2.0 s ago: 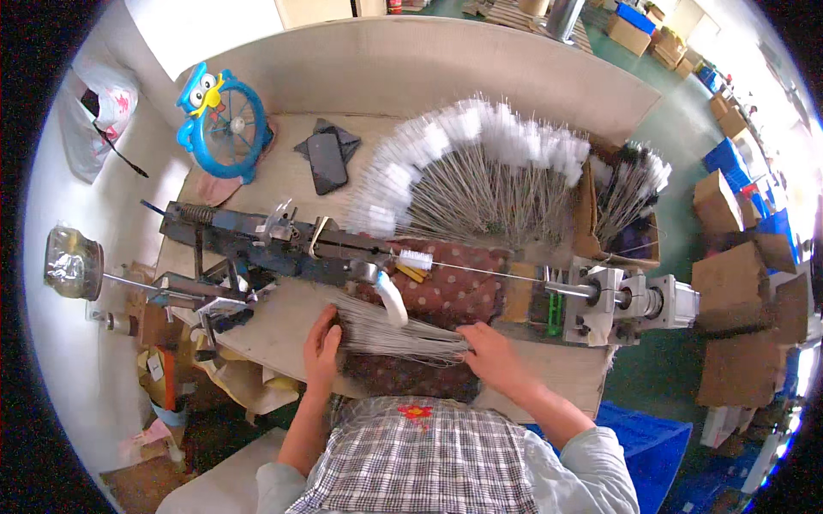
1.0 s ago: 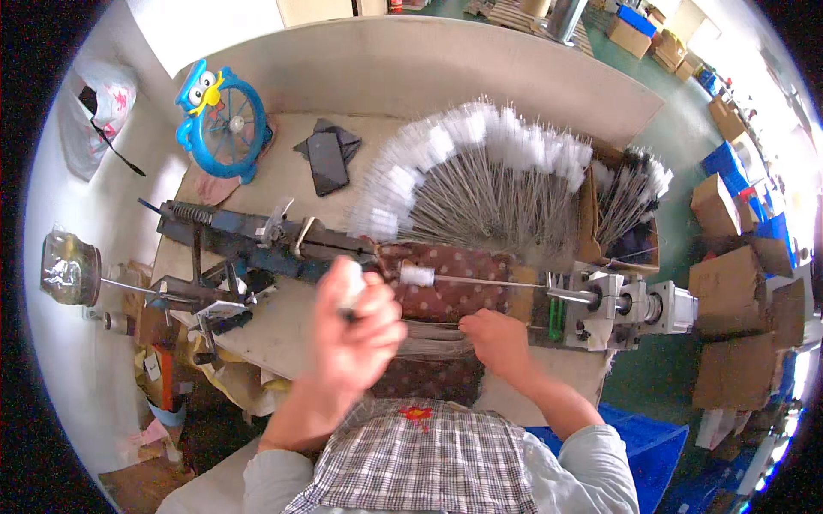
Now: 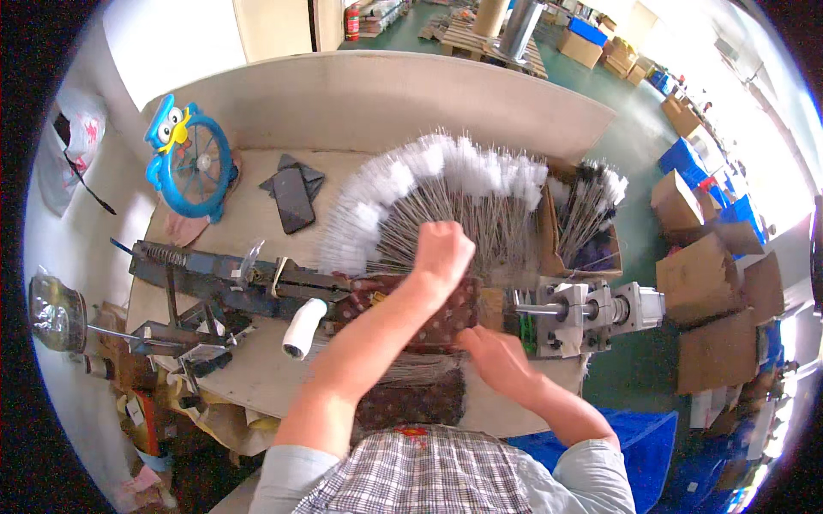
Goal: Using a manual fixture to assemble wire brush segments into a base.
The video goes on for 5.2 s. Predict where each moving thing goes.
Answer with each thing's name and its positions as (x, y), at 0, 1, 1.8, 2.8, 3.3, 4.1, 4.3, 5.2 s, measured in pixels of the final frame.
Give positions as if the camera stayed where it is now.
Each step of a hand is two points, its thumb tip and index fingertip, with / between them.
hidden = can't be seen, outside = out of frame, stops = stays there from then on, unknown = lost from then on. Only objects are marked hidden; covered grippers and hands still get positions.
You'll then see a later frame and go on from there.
wire stem for a second white brush: hidden (468, 308) (462, 303) (398, 299) stops
white fixture lever handle: (305, 328) (305, 328) (371, 329) (364, 330) stops
small yellow bristle clip: (391, 302) (391, 302) hidden (386, 322) (427, 291) (417, 296) (388, 283) (372, 281)
small tuft of white bristles: hidden hidden hidden (240, 333) (279, 321) (377, 291) stops
left hand: (453, 247)/(452, 246) (427, 291)/(450, 302) (371, 323)/(363, 331) (236, 333)/(246, 336) (329, 338)/(334, 341) (376, 300)/(383, 300) (376, 299)/(385, 302) (371, 299)/(373, 295)
right hand: (469, 353)/(467, 342) (481, 314)/(477, 305) (375, 290)/(374, 285) (407, 322)/(391, 311) (442, 292)/(437, 277) (436, 299)/(431, 286) (398, 284)/(400, 275) (389, 304)/(384, 286)

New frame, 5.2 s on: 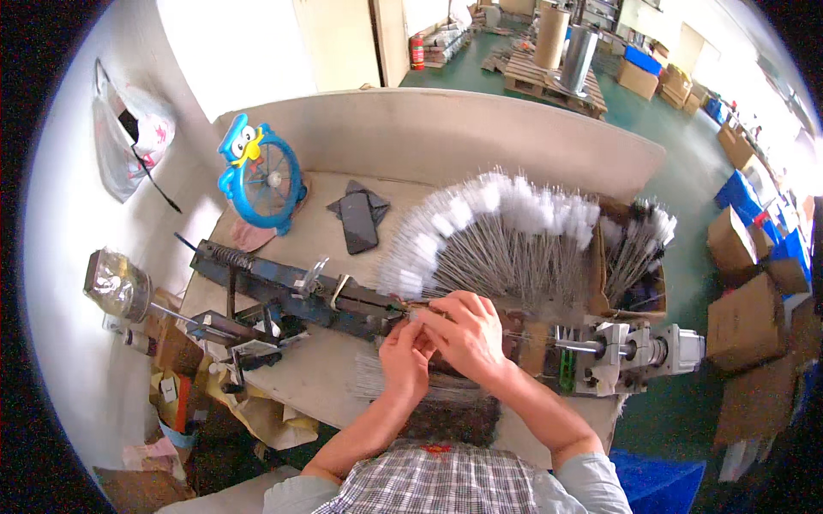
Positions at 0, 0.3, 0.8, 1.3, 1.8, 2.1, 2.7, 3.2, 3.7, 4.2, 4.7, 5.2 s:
thin bare metal wire: hidden hidden hidden hidden hidden hidden hidden hidden hidden (463, 412) (500, 348) (544, 254)
white fixture lever handle: (406, 351) (406, 351) (406, 351) (406, 351) (406, 351) (406, 351) (406, 351) (406, 351) (406, 351) (415, 355) (358, 338) (358, 338)
small yellow bristle clip: (417, 306) (419, 310) (415, 310) (417, 310) (419, 311) (418, 311) (427, 325) stops
small tuft of white bristles: (415, 315) (422, 316) (414, 317) (409, 315) (415, 318) (415, 316) (436, 320) (436, 320) (436, 320) (436, 320) (436, 320) (445, 324)
left hand: (416, 323)/(418, 319) (421, 321)/(422, 316) (414, 319)/(421, 321) (407, 319)/(416, 322) (421, 323)/(423, 318) (424, 322)/(424, 315) (383, 321)/(418, 315) (378, 357)/(381, 343) (208, 369)/(222, 369) (389, 353)/(389, 344) (364, 354)/(396, 371) (511, 329)/(516, 321)
right hand: (431, 329)/(428, 312) (446, 330)/(442, 317) (434, 331)/(430, 313) (429, 328)/(426, 313) (439, 329)/(437, 314) (440, 332)/(438, 316) (461, 340)/(462, 333) (480, 368)/(481, 361) (476, 407)/(487, 402) (515, 420)/(511, 413) (554, 419)/(551, 412) (583, 335)/(577, 315)

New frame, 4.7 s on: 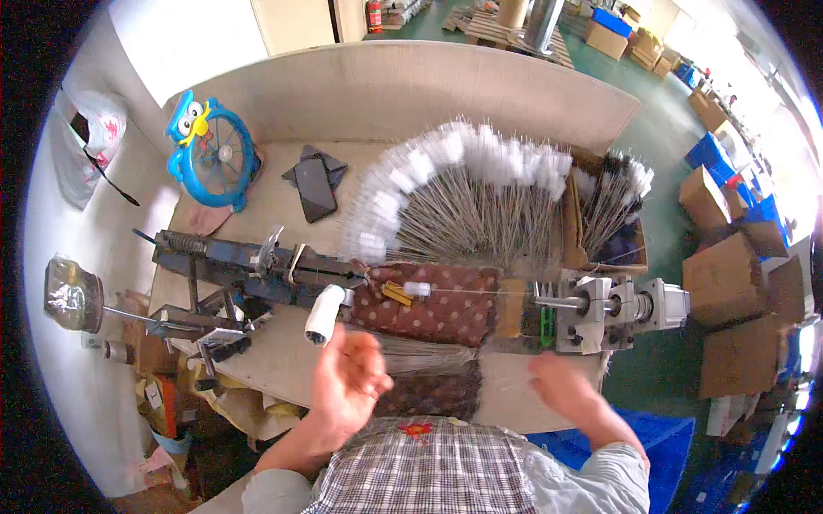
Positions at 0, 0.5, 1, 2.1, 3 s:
thin bare metal wire: (477, 310) (519, 208) (491, 279) (467, 290) (464, 294)
white fixture lever handle: (324, 314) (324, 314) (324, 314) (385, 320) (383, 324)
left hand: (332, 329)/(368, 344) (486, 289)/(491, 280) (465, 268)/(462, 268) (382, 311)/(372, 323) (388, 308)/(391, 311)
right hand: (539, 381)/(536, 374) (565, 293)/(557, 272) (521, 291)/(522, 287) (380, 282)/(385, 280) (380, 289)/(384, 282)

